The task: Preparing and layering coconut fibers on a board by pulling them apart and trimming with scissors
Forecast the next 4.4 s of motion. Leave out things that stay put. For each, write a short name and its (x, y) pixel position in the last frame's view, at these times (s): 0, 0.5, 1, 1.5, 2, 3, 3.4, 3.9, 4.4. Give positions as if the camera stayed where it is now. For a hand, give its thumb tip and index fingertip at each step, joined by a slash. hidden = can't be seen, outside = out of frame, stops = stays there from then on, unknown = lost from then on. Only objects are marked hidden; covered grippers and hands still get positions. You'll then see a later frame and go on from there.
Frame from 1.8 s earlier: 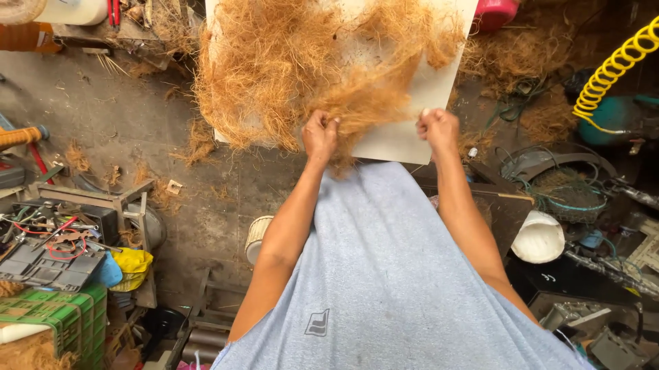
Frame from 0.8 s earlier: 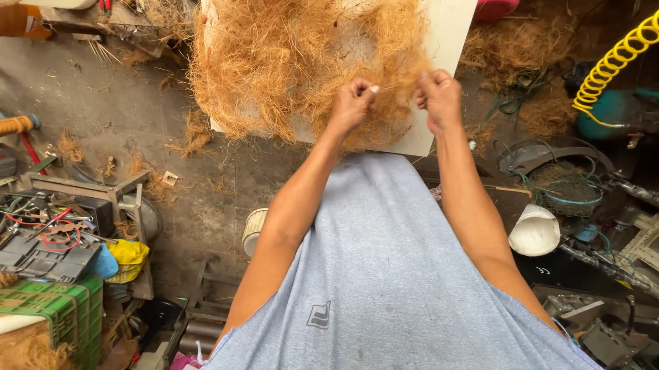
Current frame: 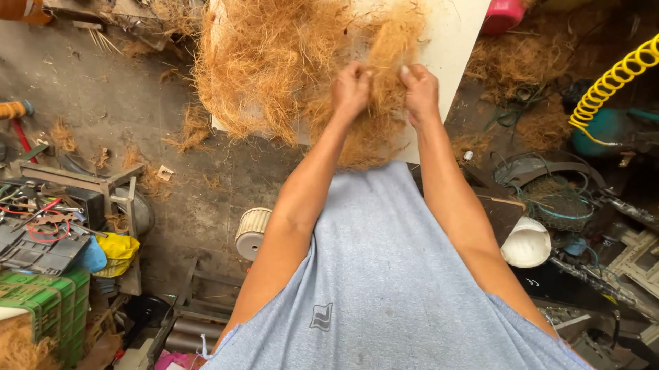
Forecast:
left hand: (368, 70)/(372, 71) (380, 90)/(378, 93) (340, 151)/(330, 123) (333, 117)/(335, 115) (353, 45)/(348, 27) (343, 56)/(345, 74) (400, 55)/(401, 32) (387, 48)/(386, 43) (370, 43)/(372, 30)
right hand: (400, 66)/(397, 70) (403, 73)/(402, 64) (423, 115)/(449, 106) (405, 122)/(409, 116) (421, 67)/(421, 65) (455, 26)/(448, 31) (434, 41)/(430, 40) (383, 68)/(385, 85) (419, 58)/(418, 36)

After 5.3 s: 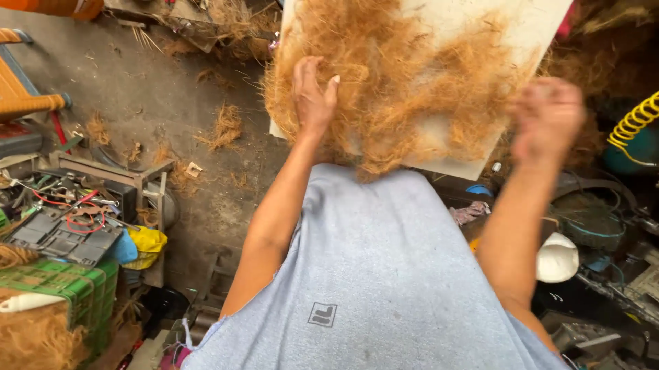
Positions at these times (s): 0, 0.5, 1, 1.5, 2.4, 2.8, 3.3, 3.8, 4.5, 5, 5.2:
pile of coconut fibers: (386, 80) (390, 82) (396, 86) stops
left hand: (336, 77)/(322, 57) (351, 62)/(350, 63) (319, 57)/(322, 60) (330, 57)/(320, 29) (371, 100)/(368, 102) (331, 73)/(335, 72) (313, 67)/(322, 69) (355, 84)/(365, 80) (382, 108)/(378, 118) (402, 127)/(394, 141) (379, 122)/(369, 133)
right hand: (524, 88)/(546, 83) (353, 66)/(349, 56) (374, 57)/(372, 52) (401, 70)/(407, 65) (382, 90)/(381, 89) (402, 97)/(395, 88) (416, 117)/(409, 110) (390, 99)/(383, 79) (387, 107)/(383, 89) (447, 87)/(438, 84) (577, 87)/(574, 78)

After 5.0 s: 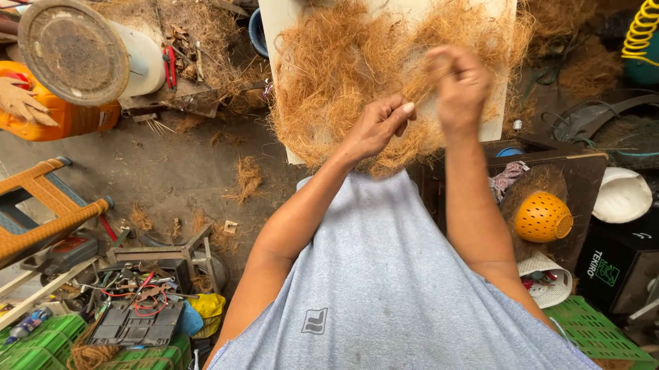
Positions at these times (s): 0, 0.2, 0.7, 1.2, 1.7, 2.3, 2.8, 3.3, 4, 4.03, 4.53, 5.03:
pile of coconut fibers: (396, 77) (396, 77) (390, 73) (395, 74) (395, 72) (401, 75) (395, 79) (401, 80) (409, 78) (410, 76) (416, 58) (523, 62)
left hand: (412, 106)/(409, 122) (387, 112)/(382, 127) (313, 98)/(275, 85) (309, 98)/(294, 87) (291, 93)/(256, 82) (322, 112)/(323, 113) (362, 114)/(365, 121) (329, 118)/(330, 105) (322, 97)/(284, 85) (321, 94)/(285, 84) (420, 94)/(417, 74) (389, 173)/(394, 149)
right hand: (441, 54)/(432, 55) (569, 7)/(562, 0) (372, 91)/(386, 68) (379, 79)/(386, 78) (434, 61)/(437, 67) (449, 58)/(451, 61) (395, 85)/(399, 85) (468, 78)/(469, 80) (424, 127)/(434, 114) (432, 121)/(439, 111) (421, 68)/(440, 44) (528, 57)/(556, 44)

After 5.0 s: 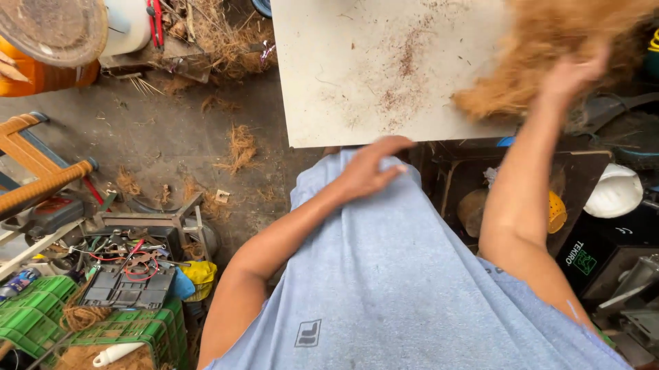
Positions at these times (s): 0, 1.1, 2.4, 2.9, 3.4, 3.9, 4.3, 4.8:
pile of coconut fibers: (551, 46) (334, 63) (486, 10) (481, 6) (467, 5) outside (468, 6) (459, 24)
small tuft of coconut fiber: hidden (568, 50) hidden hidden hidden (408, 32) (521, 29) hidden
left hand: (404, 171)/(412, 145) (379, 92)/(346, 56) (486, 31)/outside (483, 32)/outside (474, 41)/(467, 6) (464, 49)/(436, 21) (477, 34)/outside (478, 10)/outside
right hand: (561, 43)/(596, 33) (492, 57)/(527, 47) (451, 112)/(450, 110) (452, 91)/(449, 88) (410, 57)/(408, 51) (400, 43)/(398, 38) (526, 35)/(521, 24) (504, 58)/(507, 40)

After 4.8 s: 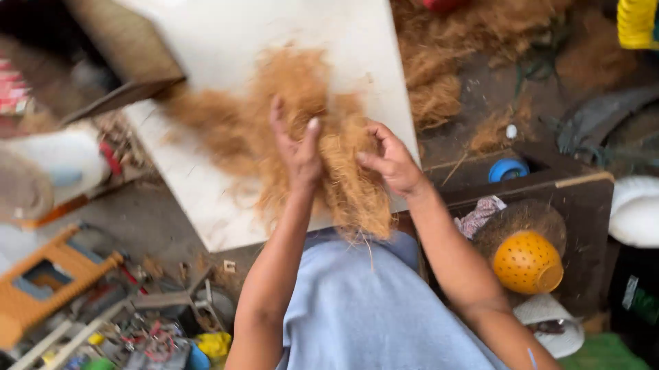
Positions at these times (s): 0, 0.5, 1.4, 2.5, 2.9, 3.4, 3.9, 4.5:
pile of coconut fibers: (293, 139) (277, 158) (262, 143) (259, 153) (293, 121) (266, 149) (258, 153) (230, 171)
left hand: (308, 122)/(268, 99) (249, 169)/(227, 154) (268, 162)/(259, 148) (245, 180)/(247, 183) (184, 200)/(181, 194) (228, 189)/(223, 188) (196, 204)/(195, 203) (196, 212)/(191, 203)
right hand: (357, 155)/(360, 135) (327, 133)/(334, 113) (280, 139)/(278, 129) (293, 125)/(295, 116) (365, 47)/(393, 31) (214, 179)/(223, 172) (269, 133)/(274, 146) (254, 156)/(257, 164)

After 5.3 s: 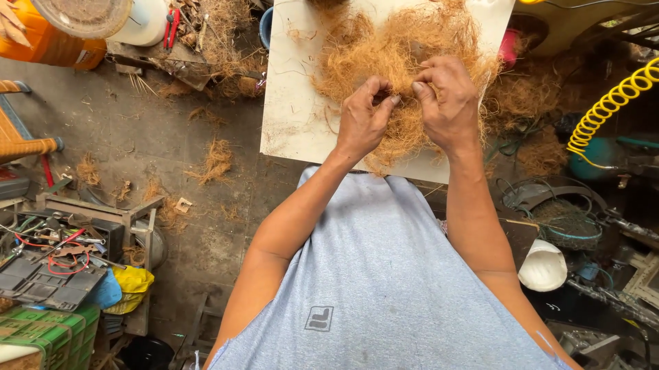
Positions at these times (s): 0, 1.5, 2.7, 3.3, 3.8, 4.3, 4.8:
pile of coconut fibers: (404, 77) (412, 96) (408, 99) stops
left hand: (397, 96)/(391, 96) (283, 128)/(283, 126) (378, 112)/(376, 116) (335, 113)/(335, 114) (337, 110)/(338, 109) (348, 110)/(345, 97) (444, 137)/(434, 147)
right hand: (418, 81)/(419, 82) (413, 142)/(411, 141) (447, 124)/(445, 121) (477, 120)/(473, 117) (482, 126)/(484, 121) (452, 132)/(448, 126) (454, 128)/(453, 126)

